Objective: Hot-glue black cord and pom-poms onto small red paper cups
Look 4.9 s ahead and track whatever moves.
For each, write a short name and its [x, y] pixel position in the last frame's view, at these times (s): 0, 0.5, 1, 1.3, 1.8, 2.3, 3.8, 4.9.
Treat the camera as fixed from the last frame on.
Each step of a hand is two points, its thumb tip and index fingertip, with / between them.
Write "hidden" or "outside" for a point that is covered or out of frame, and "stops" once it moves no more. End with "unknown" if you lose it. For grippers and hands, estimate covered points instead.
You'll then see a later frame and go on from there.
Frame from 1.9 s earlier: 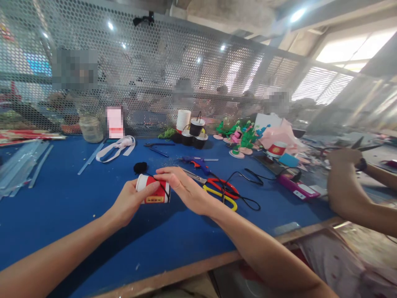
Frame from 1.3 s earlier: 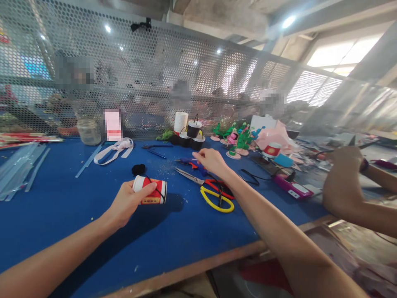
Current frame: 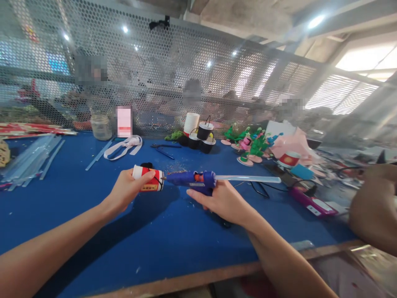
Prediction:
blue hot glue gun: [195, 179] [194, 180] [197, 179] [197, 180] [199, 180] [199, 181] [205, 177] [208, 178]
left hand: [157, 172]/[153, 177] [157, 173]/[154, 176] [158, 174]/[155, 178] [158, 173]/[154, 178] [158, 174]/[156, 177] [159, 173]/[156, 176] [162, 185]/[159, 187] [162, 189]/[156, 196]
right hand: [189, 190]/[191, 194] [189, 191]/[192, 196] [191, 191]/[194, 197] [191, 192]/[199, 200] [192, 192]/[203, 201] [194, 193]/[201, 201] [199, 189]/[211, 200] [201, 188]/[206, 196]

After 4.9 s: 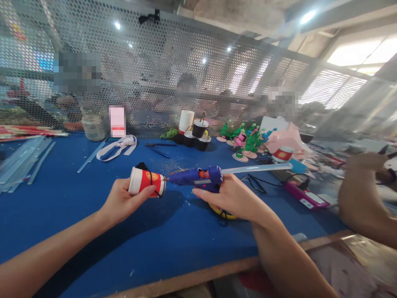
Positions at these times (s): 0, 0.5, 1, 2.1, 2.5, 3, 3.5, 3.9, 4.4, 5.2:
blue hot glue gun: [200, 177] [200, 175] [200, 178] [194, 184] [196, 178] [197, 179] [198, 180] [196, 181] [196, 181] [199, 177]
left hand: [155, 190]/[150, 198] [155, 189]/[151, 196] [155, 186]/[152, 191] [152, 177]/[151, 180] [152, 177]/[150, 179] [150, 174]/[149, 177] stops
right hand: [195, 188]/[200, 195] [195, 187]/[202, 196] [194, 190]/[199, 196] [190, 195]/[192, 200] [190, 190]/[192, 191] [191, 192]/[203, 202] [191, 192]/[201, 201] [190, 193]/[200, 203] [191, 193]/[195, 200] [191, 191]/[201, 199]

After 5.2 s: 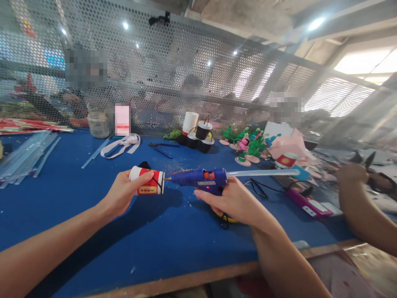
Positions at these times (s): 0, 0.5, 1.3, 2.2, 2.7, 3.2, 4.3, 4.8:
small red and white paper cup: [148, 180] [147, 181] [148, 182] [150, 181] [154, 187] stops
blue hot glue gun: [204, 178] [204, 178] [202, 176] [203, 153] [193, 166] [207, 169] stops
black cord: [156, 181] [156, 181] [156, 182] [155, 177] [158, 182] [162, 187] [173, 180] [172, 180]
left hand: [155, 171]/[153, 175] [156, 173]/[154, 175] [157, 173]/[153, 176] [160, 180]/[157, 181] [162, 193]/[157, 202] [163, 200]/[164, 203] [165, 186]/[163, 187] [165, 186]/[163, 186]
right hand: [195, 191]/[204, 200] [194, 190]/[202, 199] [194, 189]/[201, 198] [198, 161]/[201, 167] [193, 162]/[196, 169] [156, 182]/[159, 182] [169, 168]/[167, 167] [168, 170]/[167, 170]

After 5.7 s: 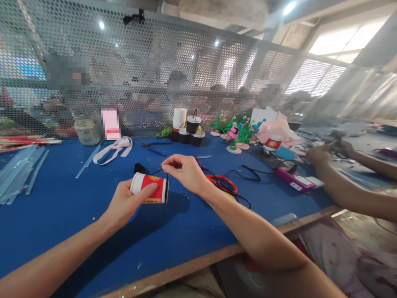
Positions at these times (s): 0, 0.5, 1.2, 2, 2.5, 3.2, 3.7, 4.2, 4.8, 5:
small red and white paper cup: [150, 189] [149, 188] [148, 187] [148, 187] [148, 183] [148, 184] [148, 186] [148, 185] [142, 189] [141, 190]
blue hot glue gun: [198, 163] [198, 163] [198, 163] [198, 163] [198, 163] [198, 163] [198, 163] [187, 156] [180, 179] [177, 183]
black cord: [166, 177] [166, 178] [165, 180] [163, 177] [162, 175] [158, 180] [153, 188] [153, 187] [149, 189] [148, 189]
left hand: [158, 184]/[158, 184] [158, 184]/[156, 184] [156, 181]/[155, 183] [156, 180]/[153, 181] [158, 187]/[156, 185] [156, 178]/[154, 183] [156, 178]/[153, 184] [155, 178]/[152, 185] [150, 179]/[143, 187] [150, 180]/[144, 187]
right hand: [163, 167]/[162, 167] [162, 170]/[160, 171] [159, 172]/[160, 173] [161, 172]/[158, 175] [160, 169]/[168, 178] [167, 165]/[160, 170] [181, 151]/[177, 157] [190, 163]/[190, 161] [179, 188]/[184, 193] [178, 191]/[176, 192]

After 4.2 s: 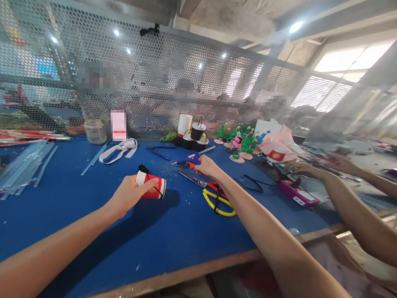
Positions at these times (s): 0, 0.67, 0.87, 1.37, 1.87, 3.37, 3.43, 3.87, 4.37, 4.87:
small red and white paper cup: [151, 185] [145, 189] stops
blue hot glue gun: [191, 161] [185, 182] [182, 185] [182, 187] [183, 187] [184, 185] [183, 187] [184, 184] [186, 180] [185, 181]
left hand: [159, 180]/[156, 186] [154, 181]/[146, 188] [154, 181]/[147, 188] [155, 180]/[145, 188] [155, 180]/[145, 189] stops
right hand: [193, 168]/[193, 166] [182, 192]/[187, 197] [180, 194]/[179, 195] [181, 198]/[180, 198] [183, 197]/[183, 199] [183, 197]/[188, 200] [183, 197]/[187, 200] [184, 196]/[187, 200] [183, 191]/[192, 201] [184, 192]/[196, 203]

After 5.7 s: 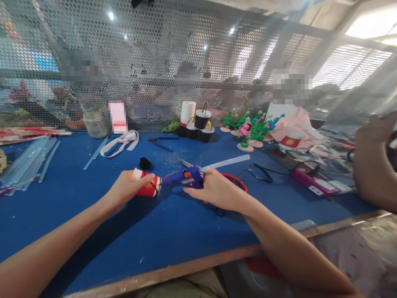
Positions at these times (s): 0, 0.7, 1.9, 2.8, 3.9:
blue hot glue gun: [187, 176] [187, 172] [195, 154] [197, 158] [197, 158]
black cord: [154, 185] [153, 186] [153, 182] [154, 176] [162, 169]
right hand: [185, 187]/[194, 194] [185, 184]/[200, 194] [191, 167]/[197, 171] [148, 180]/[155, 173] [163, 167]/[159, 164]

